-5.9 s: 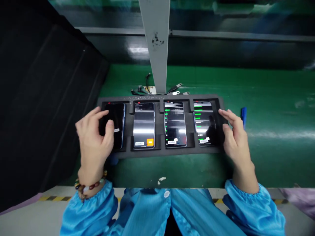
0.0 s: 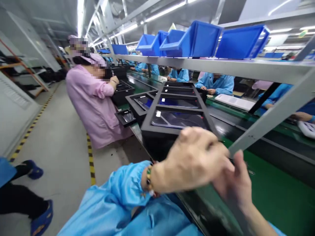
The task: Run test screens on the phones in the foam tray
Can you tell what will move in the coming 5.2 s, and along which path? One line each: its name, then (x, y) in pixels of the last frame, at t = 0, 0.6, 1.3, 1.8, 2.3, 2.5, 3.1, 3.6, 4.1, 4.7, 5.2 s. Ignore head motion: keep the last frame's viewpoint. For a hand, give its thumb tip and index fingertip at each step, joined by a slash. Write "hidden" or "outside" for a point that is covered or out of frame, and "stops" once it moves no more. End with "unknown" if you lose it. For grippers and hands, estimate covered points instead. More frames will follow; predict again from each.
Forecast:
black foam tray with four phones: (178, 110) (228, 148) (229, 181) (225, 180) stops
smartphone: (178, 85) (186, 112) (204, 155) (199, 153) (194, 156) (193, 155) (193, 155) (193, 155) (193, 155) (197, 156) (194, 156)
smartphone: (178, 91) (208, 133) (218, 171) (215, 171) (215, 171) (215, 171) (213, 169) (209, 176) stops
smartphone: (178, 102) (243, 170) (246, 191) (243, 193) (243, 193) (243, 193) (240, 189) (242, 190) (244, 197) (241, 205) (241, 205)
smartphone: (178, 119) (307, 220) (286, 219) (283, 220) (292, 232) (282, 232) outside stops

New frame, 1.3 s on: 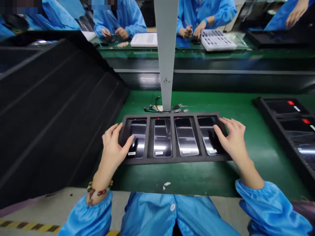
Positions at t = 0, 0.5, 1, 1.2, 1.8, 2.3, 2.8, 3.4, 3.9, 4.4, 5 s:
smartphone: (137, 138) (138, 134) (133, 143) stops
smartphone: (162, 137) (162, 137) (162, 137) (162, 137) (160, 135) (158, 147) stops
smartphone: (186, 136) (186, 137) (186, 137) (186, 137) (183, 136) (184, 136) (186, 141) (187, 149) stops
smartphone: (211, 136) (209, 136) (215, 141) (211, 144) stops
left hand: (134, 136)/(126, 125) (143, 135)/(142, 124) (140, 139)/(139, 131) (154, 138)/(153, 127) (166, 139)/(171, 125) (165, 147)/(169, 135) (167, 140)/(168, 130) (148, 135)/(144, 126) (142, 136)/(140, 133) (131, 143)/(133, 138) (150, 155)/(155, 145)
right hand: (213, 127)/(216, 121) (205, 141)/(211, 129) (216, 138)/(220, 129) (209, 143)/(217, 135) (180, 143)/(189, 130) (180, 141)/(189, 129) (183, 144)/(190, 137) (194, 149)/(201, 136) (212, 152)/(212, 141) (232, 159)/(221, 151) (210, 139)/(203, 127)

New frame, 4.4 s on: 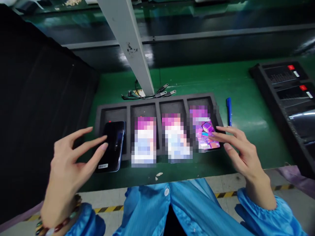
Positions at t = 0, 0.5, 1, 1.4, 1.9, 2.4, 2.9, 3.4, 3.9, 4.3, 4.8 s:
left hand: (106, 145)/(109, 137) (135, 152)/(139, 140) unknown
right hand: (224, 143)/(212, 135) (200, 124)/(192, 111) (219, 119)/(216, 106) (224, 121)/(215, 110) (219, 129)/(208, 121) (220, 132)/(208, 125) (195, 144)/(183, 133) (192, 151)/(178, 142) (147, 169)/(136, 160) (180, 146)/(169, 137) (212, 133)/(201, 126)

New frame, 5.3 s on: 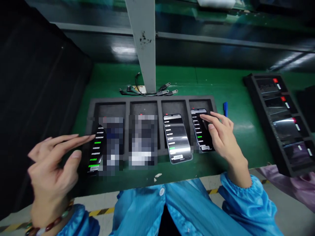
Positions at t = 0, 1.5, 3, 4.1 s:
left hand: (82, 150)/(88, 138) (75, 145)/(88, 134) (76, 145)/(88, 136) (78, 153)/(94, 145)
right hand: (210, 125)/(200, 116) (142, 145)/(131, 140) (157, 138)/(146, 134) (160, 135)/(149, 130)

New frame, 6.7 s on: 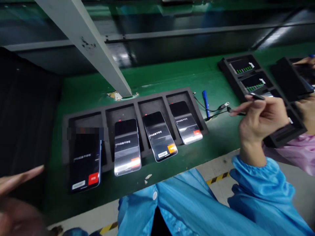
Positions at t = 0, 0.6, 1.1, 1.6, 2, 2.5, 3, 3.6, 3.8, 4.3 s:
short black USB adapter cable: (249, 105) (218, 137) (218, 136) (219, 136) (221, 135) (214, 142) stops
short black USB adapter cable: (209, 109) (209, 109) (209, 109) (209, 109) (209, 109) (207, 91) (215, 168) (178, 168) (174, 167) (174, 164)
right hand: (252, 102)/(243, 99) (199, 148)/(195, 146) (201, 148)/(196, 146) (202, 148)/(197, 146) (204, 147)/(201, 145) (208, 91)/(205, 89) (221, 174)/(210, 166) (174, 174)/(175, 172) (172, 173)/(173, 171) (173, 168)/(174, 168)

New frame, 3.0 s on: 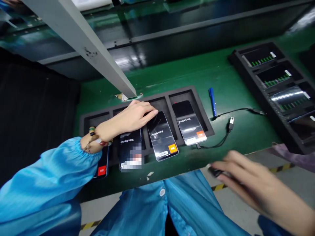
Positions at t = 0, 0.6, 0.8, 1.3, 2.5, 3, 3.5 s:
short black USB adapter cable: (216, 172) (178, 168) (175, 167) (175, 164) (183, 164) stops
short black USB adapter cable: (239, 109) (239, 109) (239, 109) (239, 109) hidden (140, 173) (141, 172)
left hand: (157, 112)/(157, 115) (157, 111)/(154, 118) (157, 110)/(154, 119) (157, 110)/(153, 120) (118, 120)/(125, 121) unknown
right hand: (220, 179)/(207, 169) (173, 174)/(175, 172) (171, 173)/(173, 171) (172, 168)/(175, 167) unknown

